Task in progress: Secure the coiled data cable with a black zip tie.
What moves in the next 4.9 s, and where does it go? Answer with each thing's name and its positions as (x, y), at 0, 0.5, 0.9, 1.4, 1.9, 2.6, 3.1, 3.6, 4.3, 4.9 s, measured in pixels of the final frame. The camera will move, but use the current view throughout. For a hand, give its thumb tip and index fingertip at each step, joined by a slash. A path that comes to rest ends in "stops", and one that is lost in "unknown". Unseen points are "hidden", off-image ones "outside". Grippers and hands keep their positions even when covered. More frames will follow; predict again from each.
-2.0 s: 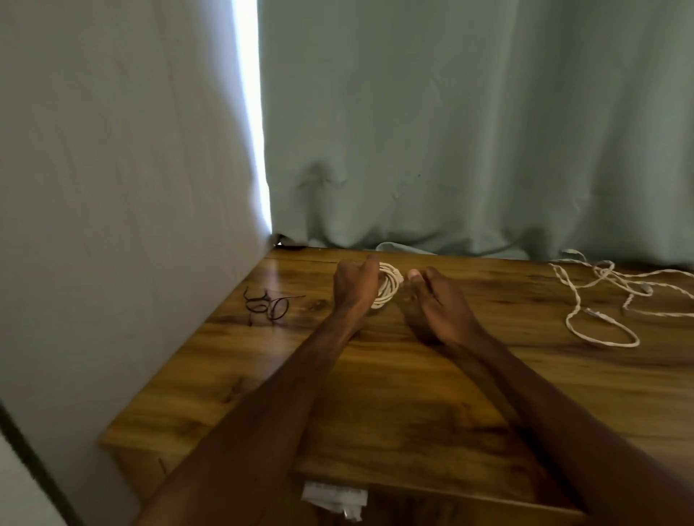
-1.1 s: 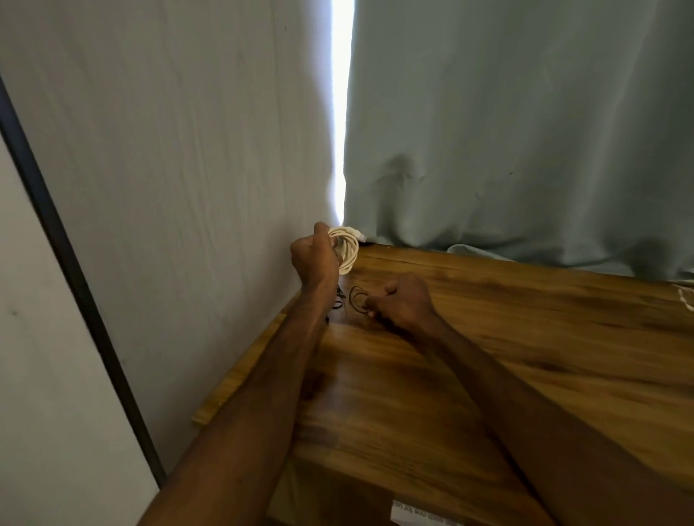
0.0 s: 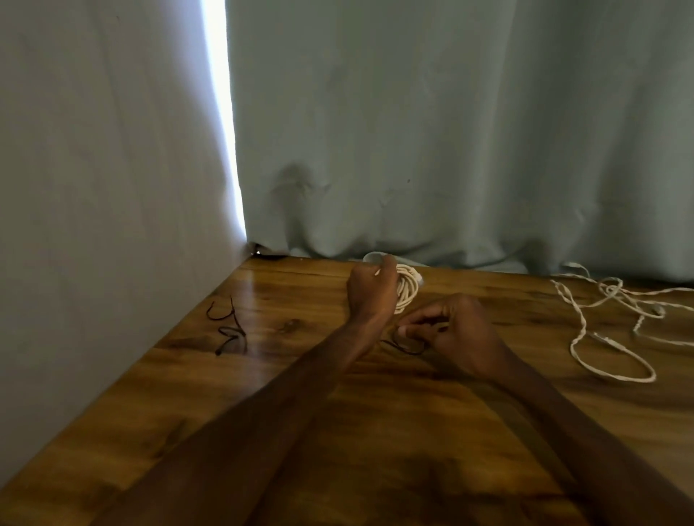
coiled white data cable: (406, 286) (415, 283) (419, 289) (426, 293) (423, 289) (423, 293) (423, 298) (437, 302) (402, 293) (412, 313)
black zip tie: (404, 347) (413, 341) (416, 343) (430, 353) (437, 337) (429, 346) (419, 347) (416, 350) (435, 327) (462, 276)
left hand: (389, 256)/(397, 284) (394, 261)/(407, 289) (399, 260)/(412, 293) (412, 261)/(415, 295) (406, 256)/(406, 299) (412, 268)/(412, 278) (421, 276)/(421, 279) (428, 276)/(429, 282) (395, 260)/(398, 264) (409, 276)/(415, 284)
right hand: (403, 331)/(399, 325) (412, 315)/(402, 308) (413, 316)/(411, 316) (418, 313)/(420, 320) (427, 316)/(427, 328) (427, 309)/(417, 305) (417, 317)/(413, 308) (421, 310)/(418, 311) (434, 317)/(432, 301) (477, 267)/(462, 266)

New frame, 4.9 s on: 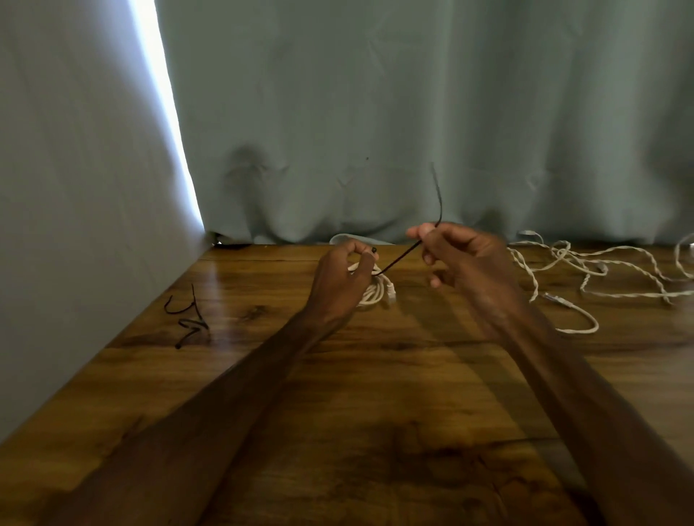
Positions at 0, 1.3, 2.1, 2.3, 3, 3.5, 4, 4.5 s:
coiled white data cable: (374, 287) (406, 299) (406, 304) (404, 306) (405, 302) (407, 302) (393, 298) (387, 302)
black zip tie: (416, 245) (420, 257) (412, 269) (412, 269) (411, 270) (408, 270) (390, 268) (389, 266)
left hand: (369, 252)/(375, 259) (398, 257)/(407, 266) (400, 259)/(409, 271) (401, 260)/(411, 272) (398, 255)/(405, 261) (400, 256)/(404, 264) (387, 256)/(395, 270) (382, 258)/(388, 273)
right hand: (429, 234)/(415, 235) (442, 247)/(436, 244) (419, 273)/(419, 264) (420, 273)/(419, 266) (416, 276)/(400, 286) (414, 272)/(393, 289) (408, 267)/(399, 266) (389, 274)/(389, 266)

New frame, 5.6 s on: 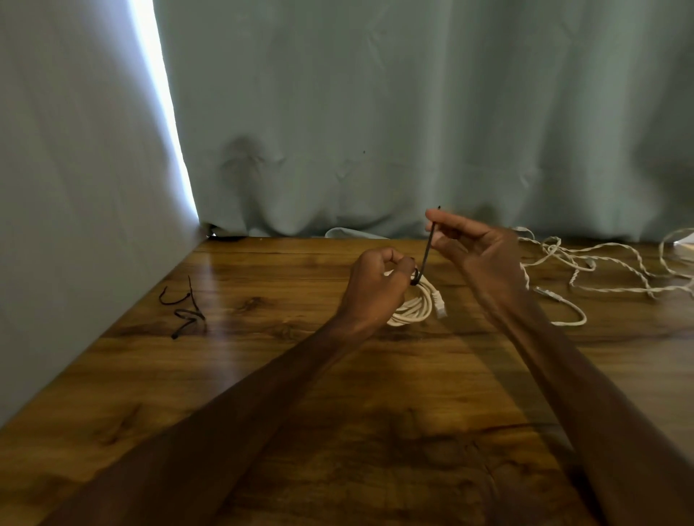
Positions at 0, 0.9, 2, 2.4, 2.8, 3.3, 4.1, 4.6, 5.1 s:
coiled white data cable: (415, 302) (410, 298) (395, 284) (390, 286) (386, 288) (396, 291) (388, 294) (412, 305) (407, 298)
black zip tie: (425, 257) (415, 273) (395, 251) (389, 249) (383, 259) (389, 264) (384, 266) (409, 271) (402, 269)
left hand: (405, 259)/(414, 274) (405, 255)/(409, 265) (377, 242)/(391, 260) (371, 242)/(383, 262) (368, 247)/(380, 265) (376, 251)/(383, 270) (381, 247)/(382, 270) (399, 258)/(407, 274) (389, 256)/(397, 270)
right hand: (437, 236)/(435, 215) (417, 268)/(410, 265) (388, 275)/(402, 258) (390, 270)/(394, 261) (393, 266)/(396, 256) (400, 252)/(402, 245) (394, 250)/(401, 244) (415, 234)/(429, 219) (414, 246)/(410, 236)

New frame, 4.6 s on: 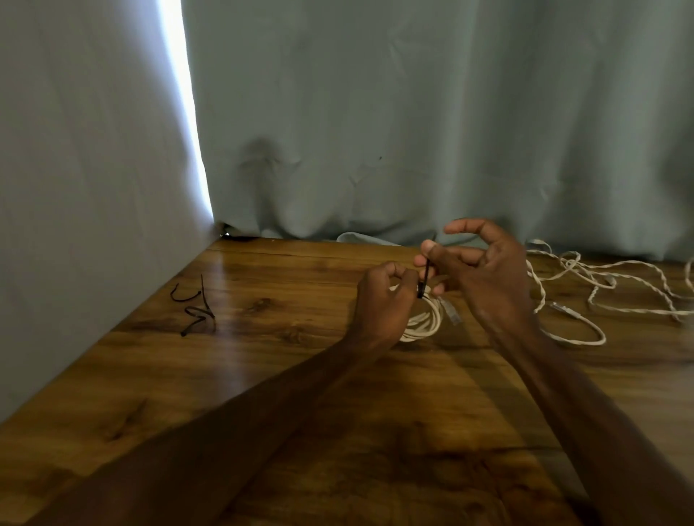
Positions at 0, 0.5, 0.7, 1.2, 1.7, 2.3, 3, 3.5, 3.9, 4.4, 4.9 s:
coiled white data cable: (424, 317) (419, 309) (417, 305) (410, 301) (406, 299) (404, 294) (398, 288) (402, 291) (419, 305) (422, 319) (407, 321)
black zip tie: (423, 282) (416, 279) (415, 278) (418, 282) (416, 284) (419, 283) (422, 277) (425, 276) (430, 290) (429, 291) (409, 291)
left hand: (412, 267)/(420, 284) (403, 265)/(410, 279) (405, 260)/(409, 276) (402, 262)/(405, 271) (400, 260)/(402, 266) (406, 263)/(408, 270) (413, 262)/(408, 268) (421, 269)/(415, 271) (423, 268)/(422, 276) (413, 275)/(417, 301) (388, 271)/(398, 296)
right hand: (431, 244)/(445, 229) (429, 256)/(425, 246) (433, 255)/(427, 245) (427, 263)/(419, 258) (420, 271)/(414, 274) (425, 273)/(416, 272) (425, 271)/(418, 269) (427, 273)/(416, 264) (440, 271)/(429, 262) (447, 255)/(441, 252) (418, 258)/(413, 256)

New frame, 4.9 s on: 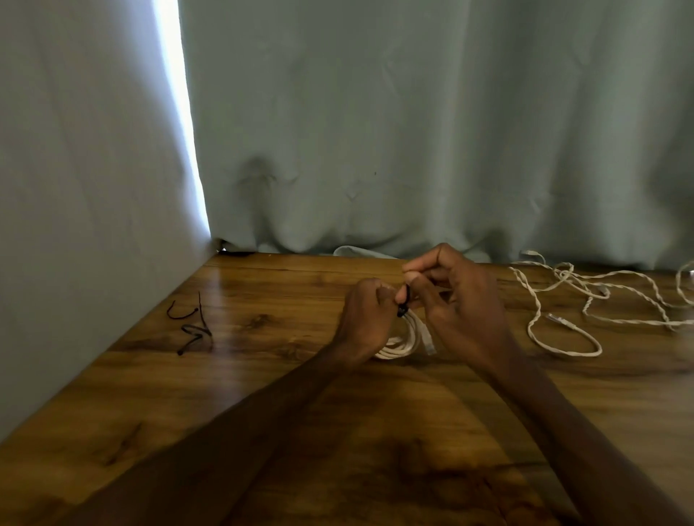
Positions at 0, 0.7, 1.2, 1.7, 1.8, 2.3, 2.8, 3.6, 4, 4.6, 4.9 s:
coiled white data cable: (403, 335) (440, 353) (419, 343) (439, 353) (438, 353) (413, 345) (441, 346) (425, 337) (419, 343) (411, 343) (409, 343)
black zip tie: (404, 305) (436, 310) (419, 304) (435, 313) (435, 313) (411, 305) (441, 306) (426, 294) (418, 305) (410, 301) (406, 301)
left hand: (384, 285)/(394, 310) (424, 299)/(427, 339) (402, 296)/(408, 325) (424, 305)/(430, 337) (420, 302)/(438, 333) (397, 296)/(402, 324) (437, 291)/(442, 326) (433, 306)/(429, 333) (403, 294)/(416, 329) (394, 290)/(407, 320) (391, 288)/(406, 319)
right hand: (413, 272)/(408, 270) (434, 280)/(428, 277) (423, 291)/(413, 291) (435, 294)/(427, 299) (440, 290)/(433, 293) (414, 277)/(412, 283) (448, 274)/(437, 284) (434, 297)/(421, 293) (419, 298)/(413, 297) (408, 292)/(410, 294) (405, 293)/(405, 294)

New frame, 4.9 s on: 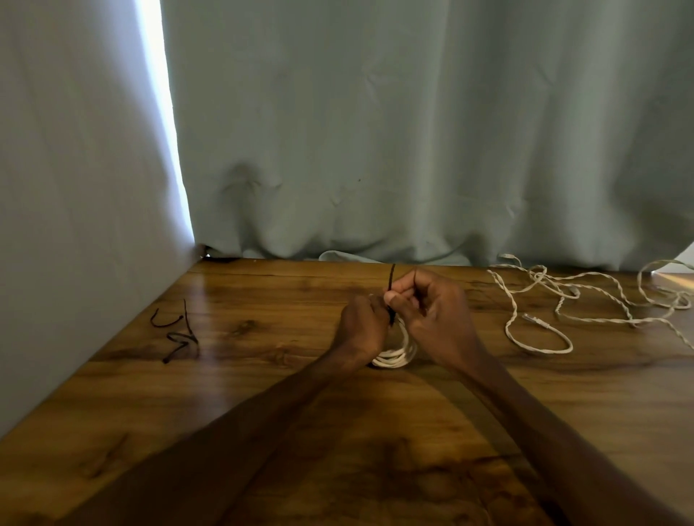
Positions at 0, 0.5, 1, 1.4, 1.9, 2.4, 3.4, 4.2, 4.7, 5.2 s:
coiled white data cable: (395, 345) (401, 342) (400, 341) (400, 336) (399, 337) (401, 337) (399, 334) (408, 329) (395, 317) (390, 321)
black zip tie: (391, 305) (397, 307) (400, 307) (399, 305) (399, 305) (399, 305) (400, 303) (420, 286) (398, 287) (397, 291)
left hand: (376, 292)/(391, 322) (376, 291)/(394, 328) (383, 289)/(397, 325) (381, 283)/(395, 320) (383, 281)/(399, 312) (384, 281)/(399, 313) (388, 276)/(397, 315) (420, 289)/(415, 309) (400, 281)/(397, 289) (399, 287)/(396, 293)
right hand: (390, 297)/(390, 297) (399, 295)/(393, 293) (401, 297)/(397, 296) (402, 291)/(395, 294) (405, 286)/(392, 296) (403, 293)/(393, 296) (417, 283)/(405, 277) (428, 272)/(429, 263) (423, 270)/(419, 257) (426, 275)/(427, 260)

